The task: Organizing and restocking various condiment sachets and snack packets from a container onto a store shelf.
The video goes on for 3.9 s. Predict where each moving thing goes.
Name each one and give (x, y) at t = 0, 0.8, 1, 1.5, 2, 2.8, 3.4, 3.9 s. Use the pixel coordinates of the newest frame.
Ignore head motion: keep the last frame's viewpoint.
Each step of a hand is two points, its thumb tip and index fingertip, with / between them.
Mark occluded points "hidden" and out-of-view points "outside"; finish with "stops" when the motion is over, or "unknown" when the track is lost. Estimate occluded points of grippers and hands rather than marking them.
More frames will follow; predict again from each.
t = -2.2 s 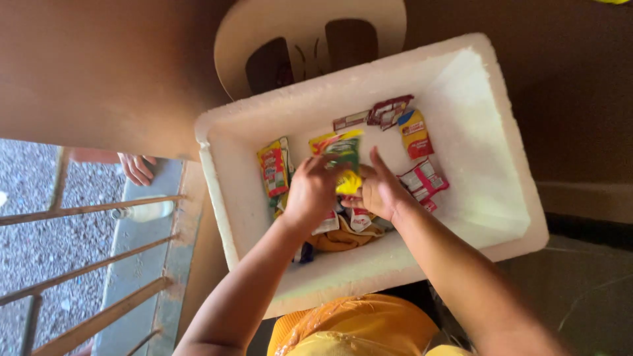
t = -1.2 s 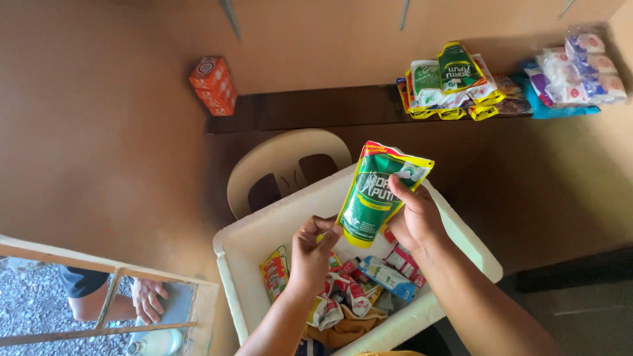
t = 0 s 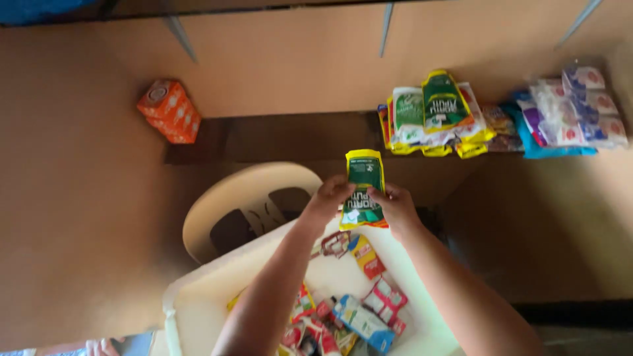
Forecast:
green Datu Puti pouch: (363, 190) (364, 122) (368, 125) hidden hidden hidden (365, 125) (365, 125)
red and white soy sauce pouch: (301, 351) (301, 351) (301, 351) (301, 351) (301, 351) (298, 327) (287, 314) (284, 282)
left hand: (351, 185)/(354, 187) (353, 138)/(347, 126) (360, 140)/(357, 130) (309, 222)/(311, 217) (278, 324)/(243, 316) (322, 345)/(316, 326) (259, 331)/(285, 292) (251, 281)/(259, 272)
right hand: (369, 189)/(363, 188) (361, 141)/(369, 125) (359, 152)/(358, 139) (327, 234)/(321, 217) (308, 339)/(305, 335) (345, 315)/(343, 309) (319, 269)/(299, 271) (315, 245)/(303, 244)

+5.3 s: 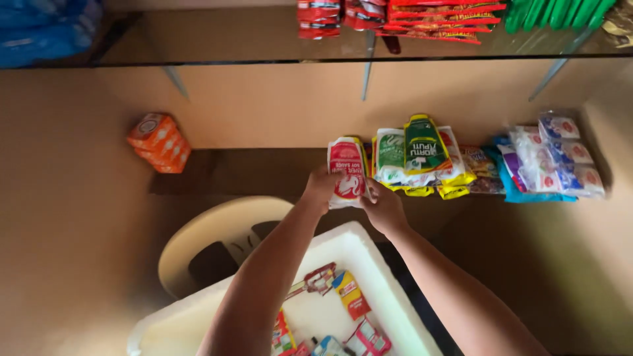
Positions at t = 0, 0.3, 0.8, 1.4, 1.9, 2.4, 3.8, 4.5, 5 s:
red and white soy sauce pouch: (347, 172) (349, 160) (354, 160) (357, 166) stops
red and white soy sauce pouch: outside outside outside outside outside (290, 355) outside (355, 230) (367, 140)
left hand: (344, 172)/(347, 170) (346, 166)/(348, 165) (352, 175)/(333, 159) (340, 197)/(333, 184) outside/(317, 355) outside/(287, 346) outside/(267, 338) (355, 237)/(355, 230) (364, 149)/(361, 144)
right hand: (358, 197)/(362, 177) (358, 196)/(363, 174) (367, 189)/(363, 175) (357, 207)/(354, 189) outside (317, 343)/(324, 338) outside/(297, 301) (363, 221)/(362, 208) (375, 152)/(382, 123)

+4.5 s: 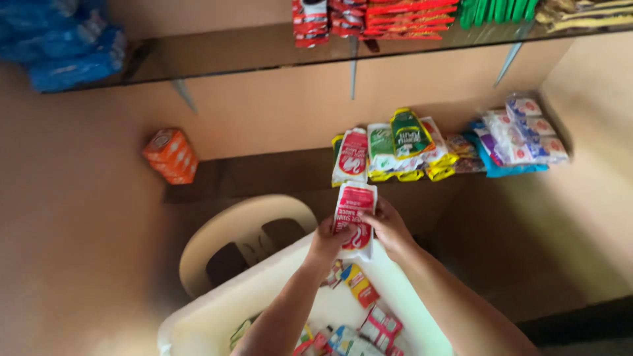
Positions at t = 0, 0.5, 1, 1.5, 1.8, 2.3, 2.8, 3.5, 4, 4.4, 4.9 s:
red and white soy sauce pouch: (354, 221) (359, 132) (354, 135) stops
orange cloth with cream trim: outside outside outside outside outside outside outside (368, 271) (365, 277) stops
red and yellow Papa ketchup pouch: outside outside outside outside outside outside outside outside outside (290, 350) outside
left hand: (355, 226)/(354, 221) (354, 153)/(351, 150) (352, 157)/(333, 146) (340, 182)/(330, 174) (341, 272)/(335, 263) (346, 353)/(345, 353) outside outside outside outside/(280, 354) outside/(329, 353)
right hand: (360, 211)/(358, 202) (364, 156)/(367, 130) (367, 155)/(366, 140) (352, 198)/(345, 179) (345, 265)/(337, 249) (393, 340)/(387, 334) outside (364, 279)/(372, 263) outside/(363, 351) outside (346, 345)/(343, 341)

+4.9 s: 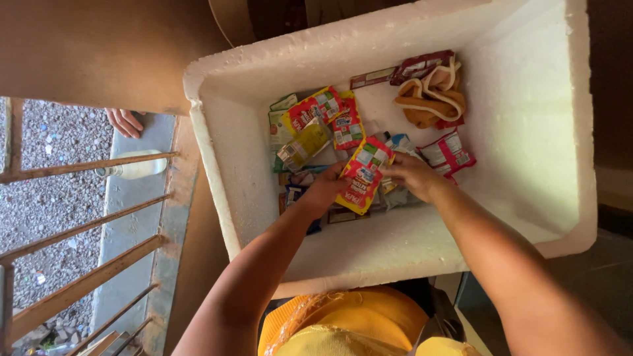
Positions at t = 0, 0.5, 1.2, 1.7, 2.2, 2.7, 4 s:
red and yellow Papa ketchup pouch: (364, 175) (396, 159) (394, 156) (561, 186) outside (611, 112) outside
left hand: (352, 180)/(357, 167) (299, 153)/(290, 135) (363, 138)/(373, 147) (442, 181)/(447, 121) (390, 120)/(412, 49) (481, 34)/(477, 43) outside
right hand: (382, 169)/(377, 162) (394, 155)/(402, 142) (384, 177)/(379, 156) (446, 172)/(438, 160) (591, 170)/(578, 160) (517, 163)/(504, 148) outside

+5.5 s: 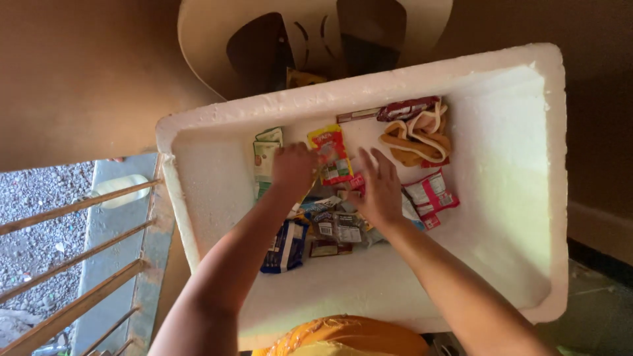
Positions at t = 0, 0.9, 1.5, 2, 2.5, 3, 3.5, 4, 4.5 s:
red and yellow Papa ketchup pouch: (315, 166) (325, 144) (394, 149) outside outside outside outside outside outside
red and yellow Papa ketchup pouch: (332, 154) (384, 171) (428, 137) outside outside outside outside outside outside
left hand: (311, 172)/(312, 162) (327, 165)/(322, 145) (386, 172)/(374, 132) (557, 21)/outside outside outside outside outside (339, 199)/(343, 176)
right hand: (346, 190)/(362, 150) (391, 168)/(380, 169) (435, 154)/(428, 132) outside outside outside outside (514, 12)/outside (374, 199)/(373, 180)

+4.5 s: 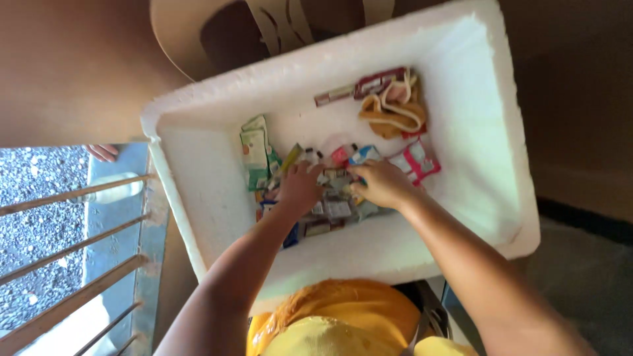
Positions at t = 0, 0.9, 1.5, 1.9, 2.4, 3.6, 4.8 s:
blue Coco Mama pouch: (366, 158) (424, 133) (418, 141) (431, 131) (404, 135) (423, 101) outside
blue Coco Mama pouch: hidden (390, 183) (390, 183) (390, 183) (373, 173) (393, 47) outside
clear spouted pouch with pink label: (340, 153) (340, 153) (340, 153) (380, 163) (331, 150) hidden hidden
left hand: (322, 188)/(322, 165) (370, 159)/(369, 157) (364, 161)/(358, 161) (373, 140)/(365, 142) (362, 166)/(352, 143) (445, 118)/(452, 40) outside
right hand: (353, 184)/(351, 165) (411, 150)/(409, 147) (411, 157)/(414, 153) (421, 151)/(432, 138) (399, 153)/(413, 159) (391, 139)/(390, 108) outside

